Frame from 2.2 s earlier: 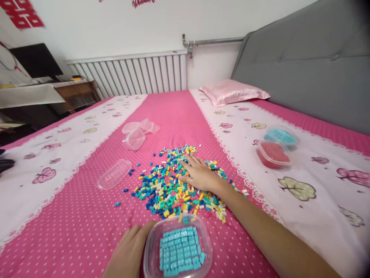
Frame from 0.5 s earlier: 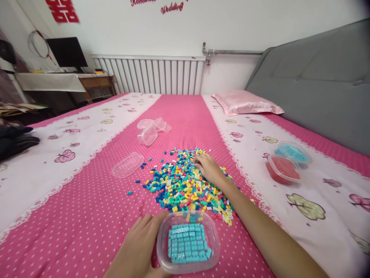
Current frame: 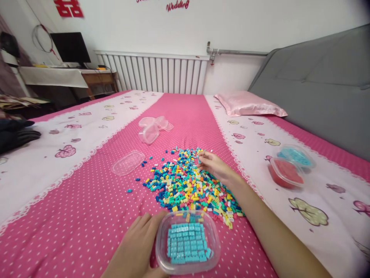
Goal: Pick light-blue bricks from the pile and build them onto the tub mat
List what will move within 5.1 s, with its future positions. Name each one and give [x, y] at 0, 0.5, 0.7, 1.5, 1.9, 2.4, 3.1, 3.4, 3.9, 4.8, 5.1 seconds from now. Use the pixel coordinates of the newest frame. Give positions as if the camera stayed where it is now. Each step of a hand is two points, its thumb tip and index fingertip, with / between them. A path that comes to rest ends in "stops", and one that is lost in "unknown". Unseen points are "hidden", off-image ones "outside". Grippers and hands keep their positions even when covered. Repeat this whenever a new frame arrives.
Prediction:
clear plastic tub with light-blue brick mat: [187, 242] [188, 243] [185, 239] [179, 250] [177, 257] [176, 257] [177, 257] [178, 257] [178, 258] [176, 255] [176, 255]
light-blue brick: hidden [205, 159] [204, 161] [189, 181] [178, 204] [179, 237] hidden hidden hidden hidden hidden
left hand: [175, 258]/[174, 217] [177, 259]/[174, 219] [175, 255]/[173, 217] [169, 269]/[163, 244] outside/[159, 220] outside/[166, 229] outside/[175, 250] outside/[177, 248] outside/[175, 250] outside/[179, 248] outside/[179, 248]
right hand: [197, 157]/[194, 155] [203, 151]/[195, 152] [202, 151]/[195, 152] [184, 175]/[189, 186] [174, 207]/[172, 210] [183, 231]/[178, 241] [192, 232]/[185, 245] [189, 234]/[184, 243] stops

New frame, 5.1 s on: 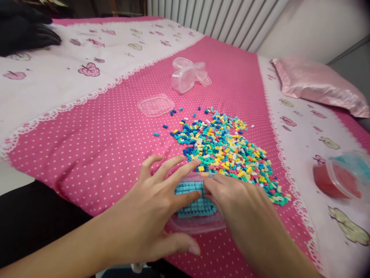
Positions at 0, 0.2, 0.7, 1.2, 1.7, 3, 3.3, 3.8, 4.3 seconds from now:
clear plastic tub with light-blue brick mat: [196, 203] [195, 202] [196, 202] [196, 202] [197, 201] [194, 206] [194, 206] [190, 207] [186, 210]
light-blue brick: hidden hidden hidden hidden [219, 183] [190, 192] [187, 193] hidden hidden
left hand: [203, 255]/[201, 199] [202, 251]/[198, 197] [201, 242]/[193, 196] [200, 238]/[183, 198] [196, 231]/[187, 196] [187, 186]/[186, 187] [186, 187]/[182, 184] [184, 202]/[178, 196] [183, 183]/[179, 192]
right hand: [213, 193]/[204, 196] [215, 192]/[204, 194] [215, 190]/[207, 196] [219, 191]/[209, 199] [211, 180]/[207, 185] [195, 187]/[193, 193] [192, 190]/[190, 196] [188, 184]/[191, 200] [183, 186]/[182, 197]

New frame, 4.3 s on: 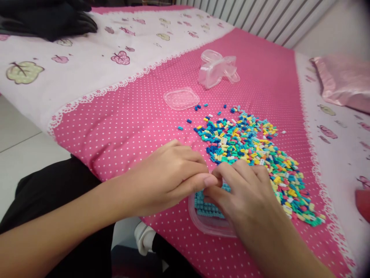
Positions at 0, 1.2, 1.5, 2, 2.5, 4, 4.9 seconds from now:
clear plastic tub with light-blue brick mat: [215, 207] [216, 208] [216, 208] [227, 202] [227, 202] [223, 205] [218, 203]
light-blue brick: hidden hidden hidden [239, 177] [241, 188] [217, 189] hidden
left hand: [219, 179]/[206, 187] [218, 182]/[204, 188] [219, 183]/[205, 188] [217, 217]/[201, 201] [216, 215]/[204, 199] [214, 183]/[213, 186] [215, 232]/[211, 196]
right hand: [210, 182]/[205, 193] [211, 178]/[206, 189] [211, 178]/[209, 190] [266, 182]/[241, 182] [248, 188]/[232, 188] [226, 188]/[226, 194] [216, 191]/[215, 200]

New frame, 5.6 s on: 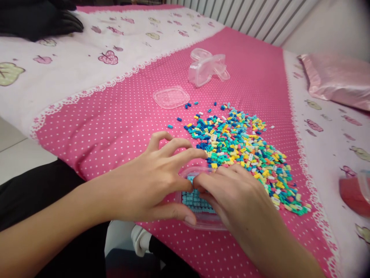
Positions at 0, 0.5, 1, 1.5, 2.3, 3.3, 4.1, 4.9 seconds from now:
clear plastic tub with light-blue brick mat: [205, 199] [205, 199] [206, 199] [208, 198] [207, 192] [212, 192] [205, 187] [204, 186]
left hand: [199, 226]/[202, 189] [199, 225]/[199, 191] [199, 224]/[201, 191] [200, 226]/[201, 193] [191, 184]/[203, 174] [197, 237]/[215, 164] [189, 206]/[211, 164] [185, 203]/[206, 162]
right hand: [202, 188]/[199, 198] [202, 188]/[199, 196] [201, 187]/[200, 197] [218, 182]/[216, 195] [251, 136]/[245, 137] [298, 159]/[306, 155] unknown

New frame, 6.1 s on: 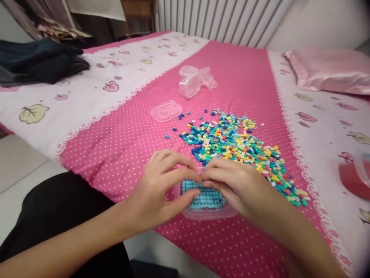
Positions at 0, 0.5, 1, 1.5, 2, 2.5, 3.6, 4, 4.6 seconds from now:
light-blue brick: [201, 185] [211, 182] [212, 184] hidden hidden hidden hidden hidden hidden
light-blue brick: hidden hidden hidden hidden hidden hidden [220, 186] [213, 188] [209, 191]
left hand: [195, 186]/[199, 183] [208, 182]/[206, 185] [210, 205]/[208, 185] [203, 228]/[195, 195] [204, 227]/[195, 195] [204, 225]/[195, 195] [206, 230]/[202, 196] [205, 229]/[202, 195] [206, 229]/[205, 194]
right hand: [201, 181]/[196, 193] [216, 178]/[211, 178] [217, 184]/[217, 190] [217, 189]/[217, 198] [218, 188]/[215, 197] [221, 188]/[213, 195] [225, 181]/[219, 185] [221, 183]/[211, 190] [218, 190]/[212, 194]

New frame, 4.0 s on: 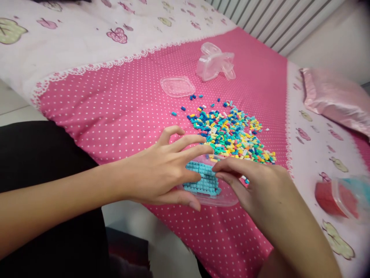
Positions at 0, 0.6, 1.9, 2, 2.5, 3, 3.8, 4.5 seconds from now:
light-blue brick: [214, 174] [207, 176] hidden hidden hidden hidden hidden hidden
right hand: [224, 170]/[212, 175] [217, 177]/[210, 180] [214, 179]/[210, 181] [214, 179]/[211, 182] [215, 179]/[211, 182] [216, 177]/[211, 179] [217, 175]/[211, 177] [220, 172]/[211, 171]

